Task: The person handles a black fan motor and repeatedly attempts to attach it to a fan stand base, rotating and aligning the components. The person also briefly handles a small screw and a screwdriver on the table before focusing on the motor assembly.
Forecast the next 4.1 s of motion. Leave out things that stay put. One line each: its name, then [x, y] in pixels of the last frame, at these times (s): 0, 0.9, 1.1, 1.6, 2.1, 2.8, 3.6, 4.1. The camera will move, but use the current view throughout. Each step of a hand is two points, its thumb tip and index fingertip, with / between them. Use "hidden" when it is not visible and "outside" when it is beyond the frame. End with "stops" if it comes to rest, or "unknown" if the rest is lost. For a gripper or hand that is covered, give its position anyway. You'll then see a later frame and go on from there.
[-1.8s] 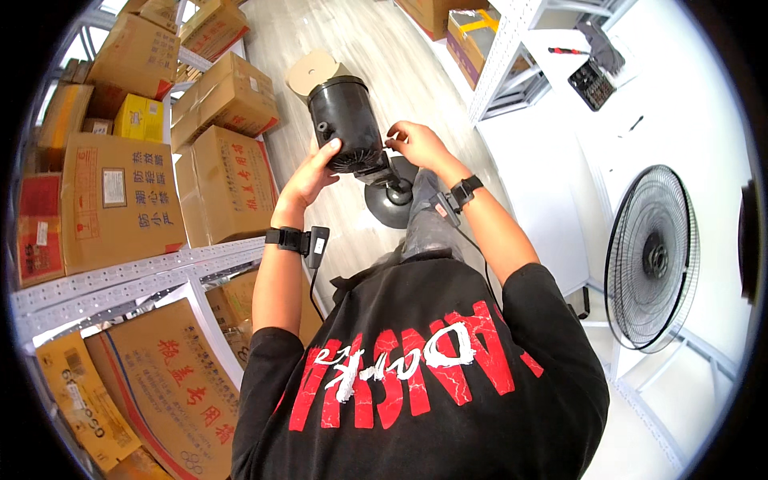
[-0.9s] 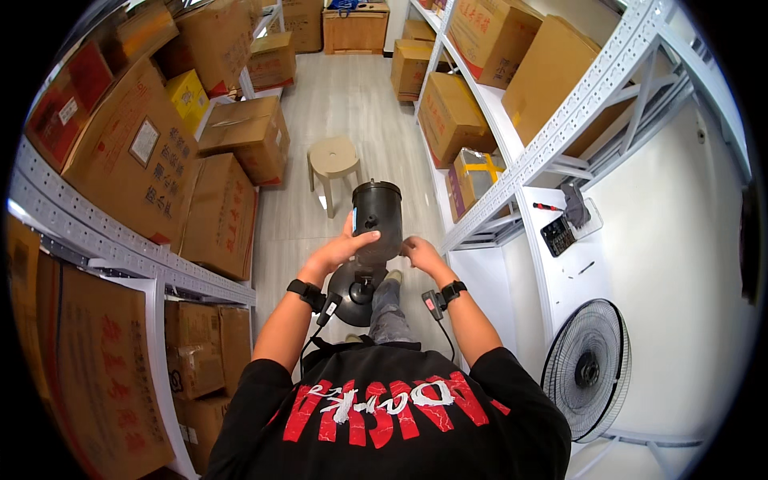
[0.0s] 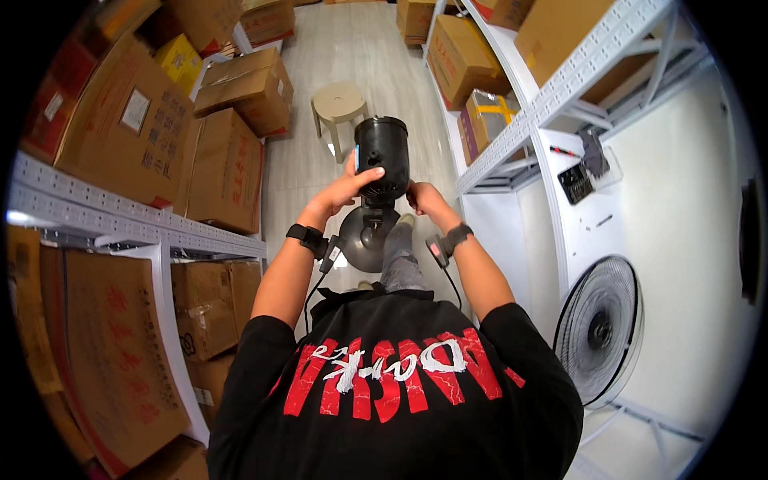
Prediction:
small black knob screw: [410, 192] [394, 190] [391, 190] [393, 187] [397, 190] [400, 188] [390, 187] [392, 187]
left hand: [382, 169]/[358, 150] [359, 162]/[351, 156] [357, 163]/[350, 156] [364, 161]/[356, 161] [369, 164]/[357, 157] [365, 164]/[353, 157] [355, 158]/[357, 167] [359, 162]/[351, 158]
right hand: [406, 184]/[405, 197] [393, 188]/[397, 190] [394, 180]/[392, 195] [392, 180]/[391, 193] [396, 183]/[395, 195] [397, 190]/[400, 185] [389, 180]/[388, 193] [392, 180]/[387, 194]

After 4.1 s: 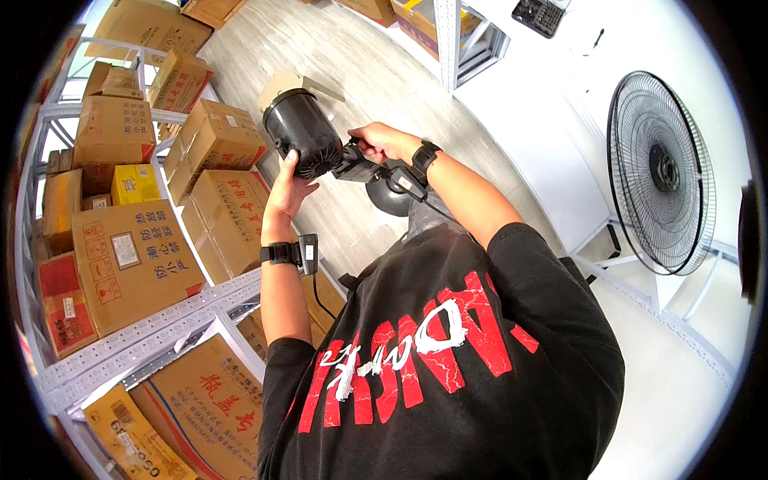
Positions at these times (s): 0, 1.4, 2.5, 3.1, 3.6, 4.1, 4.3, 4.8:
small black knob screw: [354, 142] [364, 137] [362, 135] [375, 140] [376, 139] stops
right hand: [348, 136]/[355, 150] [357, 140]/[363, 142] [356, 135]/[366, 146] [361, 138]/[370, 146] [359, 144]/[361, 135] [369, 137]/[373, 135] [365, 142]/[365, 132] [369, 134]/[377, 143]

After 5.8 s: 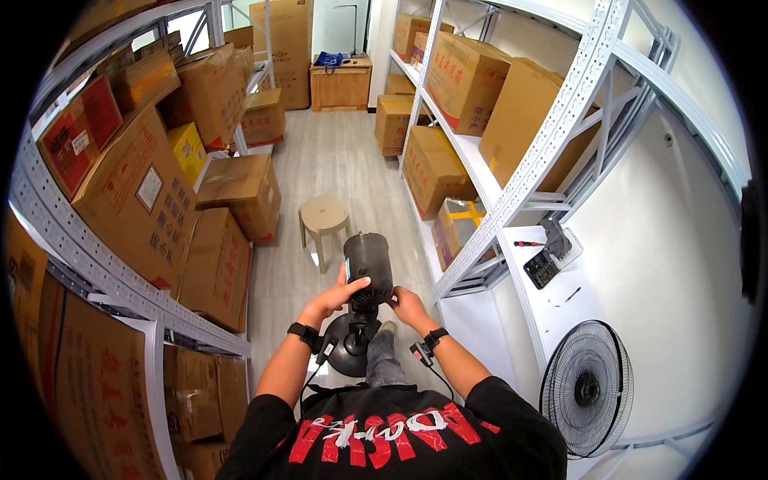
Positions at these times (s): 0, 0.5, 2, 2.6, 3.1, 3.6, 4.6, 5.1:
left hand: [370, 279]/[346, 262] [375, 281]/[351, 263] [364, 293]/[373, 253] [356, 297]/[371, 256] [358, 297]/[370, 256] [368, 274]/[372, 256] [371, 272]/[371, 270] [362, 271]/[354, 273]

